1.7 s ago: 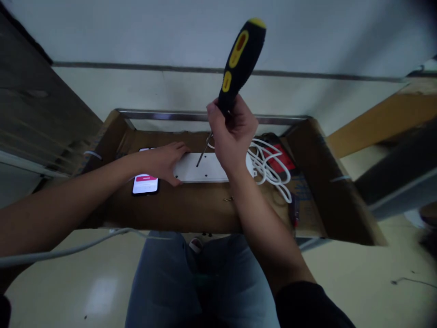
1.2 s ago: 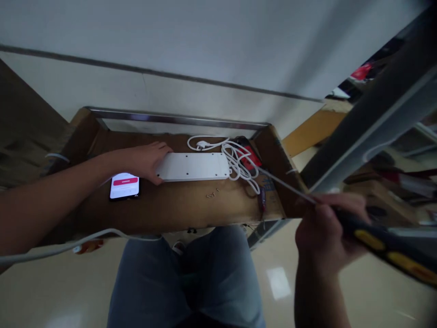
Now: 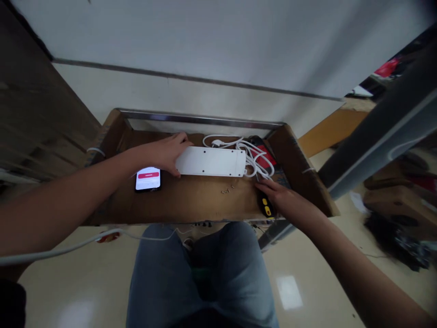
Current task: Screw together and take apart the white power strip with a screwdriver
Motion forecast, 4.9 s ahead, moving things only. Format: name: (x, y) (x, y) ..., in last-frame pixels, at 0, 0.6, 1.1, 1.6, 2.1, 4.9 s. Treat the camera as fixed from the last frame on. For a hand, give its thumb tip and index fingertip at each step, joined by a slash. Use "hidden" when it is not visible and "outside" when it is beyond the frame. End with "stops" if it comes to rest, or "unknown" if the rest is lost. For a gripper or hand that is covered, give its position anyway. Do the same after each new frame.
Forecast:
white power strip with cord: (210, 161) (211, 161) (213, 167) (212, 168) (211, 169) (213, 146)
power strip cover with blue sockets: hidden hidden (212, 162) (212, 166) (210, 167) (216, 135)
left hand: (178, 176)/(192, 150) (180, 175)/(193, 149) (192, 176)/(197, 161) (193, 185)/(203, 159) (195, 183)/(203, 159) (190, 178)/(188, 181)
right hand: (271, 197)/(255, 187) (231, 170)/(228, 150) (234, 169)/(236, 160) (227, 183)/(225, 159) (224, 186)/(219, 155) (231, 159)/(225, 145)

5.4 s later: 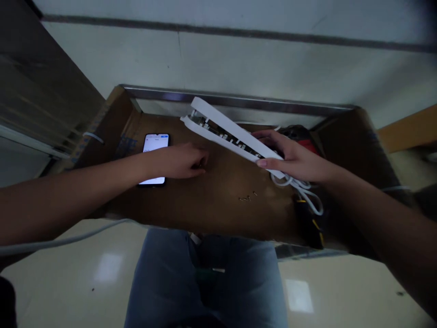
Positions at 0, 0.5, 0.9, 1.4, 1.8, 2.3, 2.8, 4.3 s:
black and yellow screwdriver: (310, 223) (310, 223) (310, 223) (310, 223) (310, 223) (310, 223) (310, 223) (329, 280)
white power strip with cord: (234, 144) (232, 145) (220, 157) (220, 162) (220, 162) stops
power strip cover with blue sockets: (236, 130) (234, 135) (222, 150) (222, 158) (221, 158) (225, 145) (230, 136) (220, 133)
left hand: (202, 170)/(200, 169) (205, 183)/(210, 182) (225, 200)/(226, 203) (217, 188)/(216, 175) (198, 175)/(207, 135) (203, 158)/(206, 128) (211, 137)/(206, 137) (202, 117)/(192, 129)
right hand: (256, 161)/(250, 137) (252, 163)/(247, 137) (243, 179)/(242, 143) (239, 181)/(238, 145) (238, 182)/(237, 143) (248, 170)/(243, 135) (256, 143)/(253, 137) (335, 298)/(332, 268)

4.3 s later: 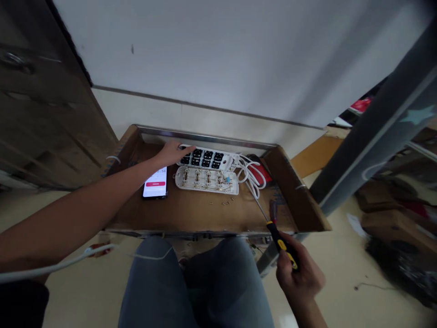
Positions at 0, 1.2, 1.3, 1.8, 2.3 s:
black and yellow screwdriver: (279, 241) (237, 205) (240, 207) (238, 209) (243, 207)
right hand: (283, 250)/(281, 236) (237, 213)/(243, 200) (237, 213)/(243, 201) (235, 216)/(240, 203) (246, 214)/(249, 204)

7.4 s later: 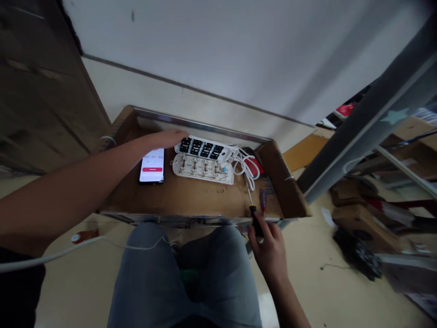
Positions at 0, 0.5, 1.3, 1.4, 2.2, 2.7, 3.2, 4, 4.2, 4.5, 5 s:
black and yellow screwdriver: (255, 220) (253, 203) stops
power strip cover with blue sockets: (205, 149) (207, 148) (212, 151) (213, 153) (212, 155) (209, 160) (208, 166) stops
left hand: (189, 135)/(187, 146) (194, 144)/(190, 147) (189, 150)/(192, 150) (188, 150)/(193, 150) (195, 149)/(200, 148) (187, 171)/(200, 148) (184, 172)/(199, 155) (186, 172)/(200, 156) stops
right hand: (251, 227)/(257, 214) (252, 202)/(256, 189) unknown

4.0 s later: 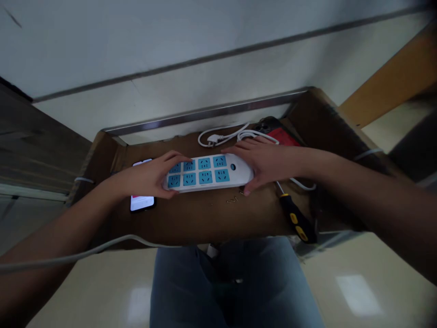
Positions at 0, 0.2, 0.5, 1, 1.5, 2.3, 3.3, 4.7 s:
white power strip with cord: (206, 177) (206, 176) (206, 174) (207, 174) (206, 174) (208, 171) (209, 166) (205, 168)
power strip cover with blue sockets: (208, 172) (206, 172) (207, 170) (207, 169) (207, 170) (208, 168) (209, 159) hidden
left hand: (176, 190)/(190, 162) (176, 190)/(190, 160) (178, 192)/(188, 160) (178, 190)/(188, 159) (179, 191)/(189, 161) (190, 194)/(191, 160) (188, 180)/(187, 159) (179, 163)/(183, 158)
right hand: (241, 195)/(220, 152) (241, 191)/(220, 151) (241, 189)/(220, 151) (244, 185)/(221, 148) (240, 188)/(220, 150) (244, 176)/(229, 146) (247, 169)/(229, 150) (237, 160)/(235, 149)

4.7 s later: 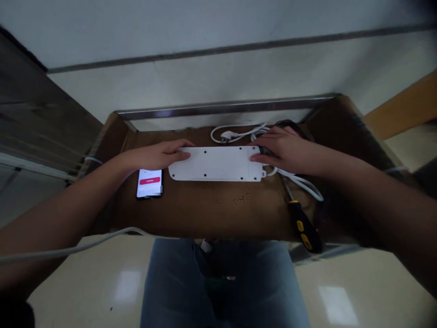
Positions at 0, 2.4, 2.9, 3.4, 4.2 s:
black and yellow screwdriver: (302, 223) (302, 223) (294, 223) (413, 140) (342, 48)
left hand: (192, 155)/(193, 151) (187, 167)/(187, 151) (189, 193)/(199, 156) (186, 188)/(196, 157) (186, 185)/(195, 158)

